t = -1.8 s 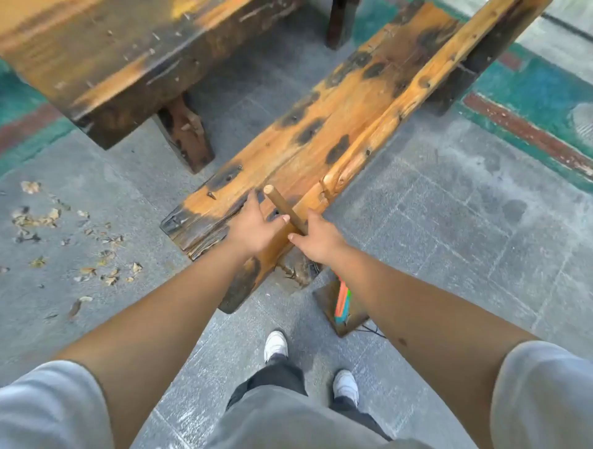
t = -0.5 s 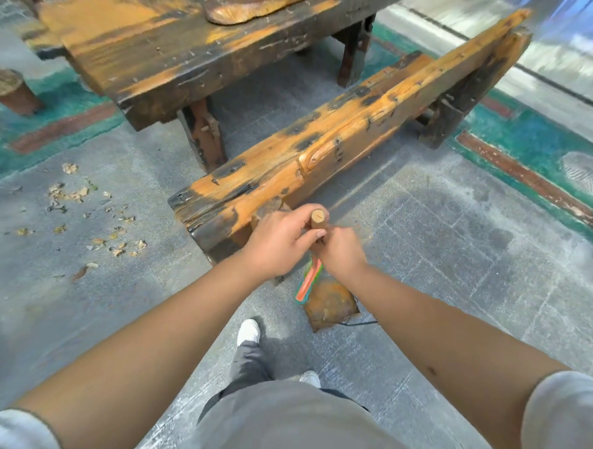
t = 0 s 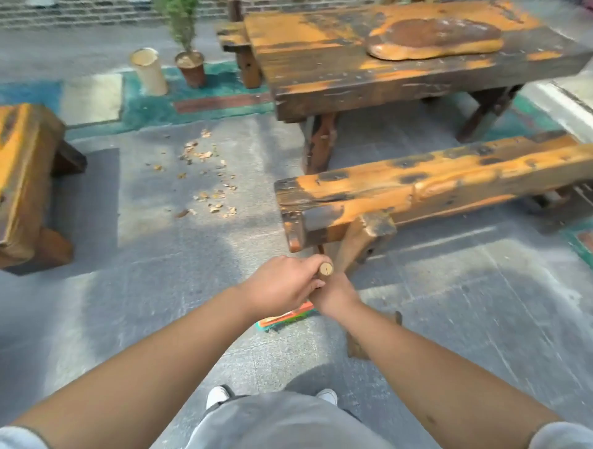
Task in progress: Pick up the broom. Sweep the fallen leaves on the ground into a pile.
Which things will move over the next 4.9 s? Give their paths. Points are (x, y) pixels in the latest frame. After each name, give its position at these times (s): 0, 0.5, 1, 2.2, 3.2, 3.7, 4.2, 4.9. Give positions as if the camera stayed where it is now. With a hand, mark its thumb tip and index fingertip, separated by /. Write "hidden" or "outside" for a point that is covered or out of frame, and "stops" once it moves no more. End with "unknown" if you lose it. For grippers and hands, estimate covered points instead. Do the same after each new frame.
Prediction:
broom with wooden handle and orange head: (308, 296) (138, 273) (154, 287) (182, 234) (181, 230) (177, 213) (173, 226) (166, 230)
left hand: (323, 279)/(328, 265) (146, 292)/(158, 286) (142, 299)/(145, 296) (187, 241)/(185, 239) (186, 232)/(185, 231) (182, 216)/(181, 215) (179, 231)/(177, 228) (171, 233)/(170, 232)
right hand: (309, 283)/(308, 284) (162, 278)/(148, 278) (160, 312)/(156, 308) (178, 245)/(173, 256) (181, 240)/(174, 242) (177, 224)/(171, 226) (172, 238)/(166, 240) (167, 242)/(161, 244)

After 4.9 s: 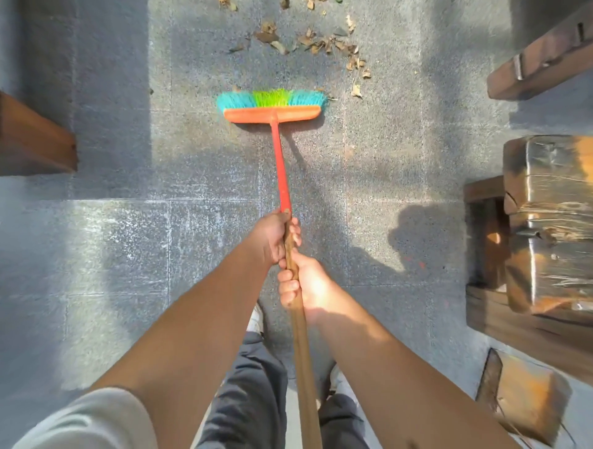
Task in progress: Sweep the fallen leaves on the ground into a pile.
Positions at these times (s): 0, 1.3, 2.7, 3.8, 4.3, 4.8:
broom with wooden handle and orange head: (286, 215) (360, 182) (399, 79) outside outside outside
left hand: (291, 216)/(291, 216) (360, 192)/(363, 186) (394, 97)/(397, 93) outside outside outside
right hand: (291, 251)/(285, 265) (369, 219)/(370, 234) (412, 107)/(419, 116) outside outside outside

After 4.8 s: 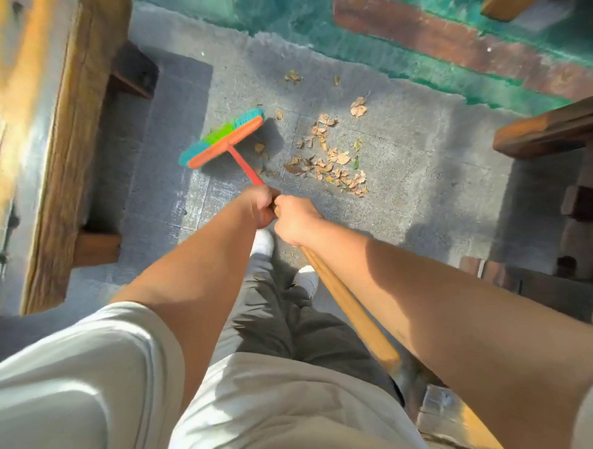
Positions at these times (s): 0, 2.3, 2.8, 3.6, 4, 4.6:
broom with wooden handle and orange head: (262, 188) (360, 165) (389, 117) (445, 169) (489, 202) (440, 178)
left hand: (278, 201)/(278, 199) (361, 185)/(367, 180) (388, 138)/(393, 134) (444, 187)/(445, 185) (476, 218)/(485, 214) (402, 203)/(399, 205)
right hand: (285, 223)/(278, 219) (375, 204)/(374, 211) (384, 154)/(384, 159) (435, 201)/(424, 210) (468, 214)/(464, 209) (413, 183)/(417, 186)

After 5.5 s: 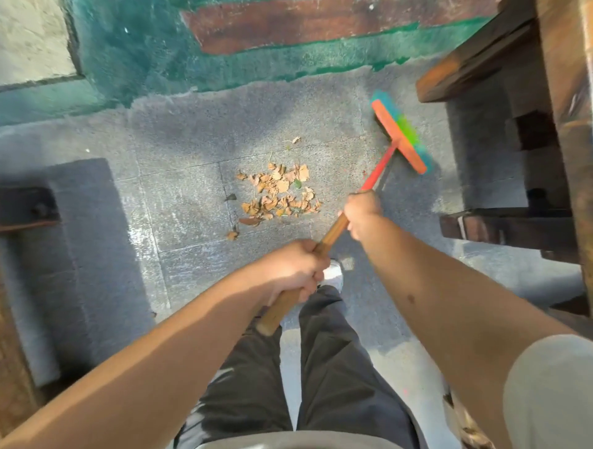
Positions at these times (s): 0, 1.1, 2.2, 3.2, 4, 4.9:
broom with wooden handle and orange head: (362, 194) (259, 251) (237, 242) (284, 296) outside outside
left hand: (325, 266)/(328, 263) (201, 360)/(204, 353) (233, 357)/(225, 369) (302, 283)/(310, 303) outside outside
right hand: (349, 199)/(347, 196) (248, 257)/(263, 246) (241, 241)/(247, 238) (280, 357)/(278, 364) outside outside

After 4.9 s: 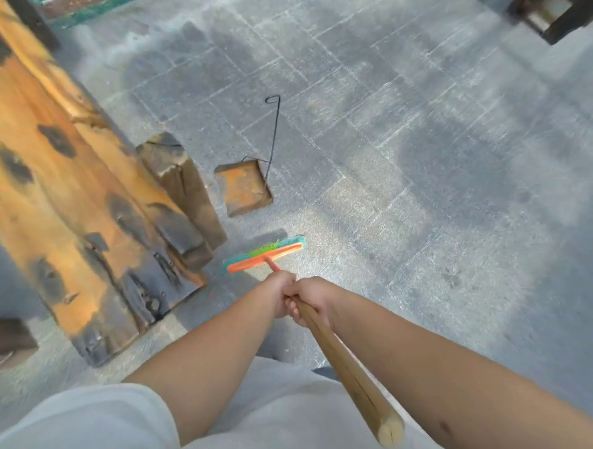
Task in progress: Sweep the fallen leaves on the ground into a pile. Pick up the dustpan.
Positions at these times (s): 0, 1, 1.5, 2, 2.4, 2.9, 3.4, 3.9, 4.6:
broom with wooden handle and orange head: (281, 276) (345, 93) (326, 57) (318, 55) (330, 72) (367, 151) (325, 282) outside outside
rusty metal dustpan with wire handle: (244, 188) (244, 188) (240, 181) (245, 180) (257, 214) (313, 288) (320, 407) outside outside
left hand: (294, 280)/(295, 290) (321, 103)/(325, 111) (267, 87)/(266, 96) (263, 104)/(263, 93) (294, 157)/(289, 147) (370, 288)/(370, 280) outside outside outside
right hand: (290, 292)/(284, 299) (352, 100)/(349, 100) (342, 59)/(339, 61) (325, 56)/(328, 55) (336, 69)/(339, 64) (372, 144)/(379, 141) (328, 278)/(335, 273) outside outside

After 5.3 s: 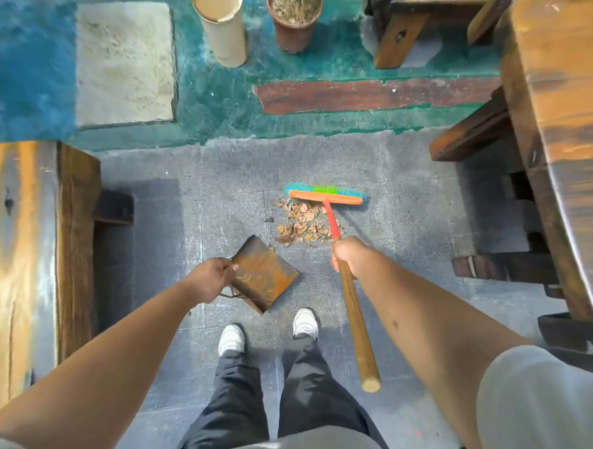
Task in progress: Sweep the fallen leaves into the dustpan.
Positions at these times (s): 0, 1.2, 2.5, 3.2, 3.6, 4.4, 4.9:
broom with wooden handle and orange head: (337, 241) (294, 260) (276, 325) (301, 291) (288, 315) (296, 296) (307, 306)
rusty metal dustpan with wire handle: (263, 274) (244, 266) (255, 287) (255, 278) (268, 275) (272, 272) (260, 264)
dry fallen leaves: (306, 223) (306, 223) (306, 223) (257, 272) (263, 278) (262, 273) (254, 266)
left hand: (237, 264)/(232, 278) (230, 255)/(229, 270) (243, 269)/(245, 283) (239, 270)/(240, 282) (247, 267)/(249, 281) (247, 265)/(252, 276) (236, 258)/(241, 272)
right hand: (335, 248)/(332, 250) (291, 272)/(296, 266) (278, 345)/(272, 332) (309, 300)/(299, 299) (289, 331)/(284, 316) (295, 310)/(289, 297) (306, 321)/(302, 302)

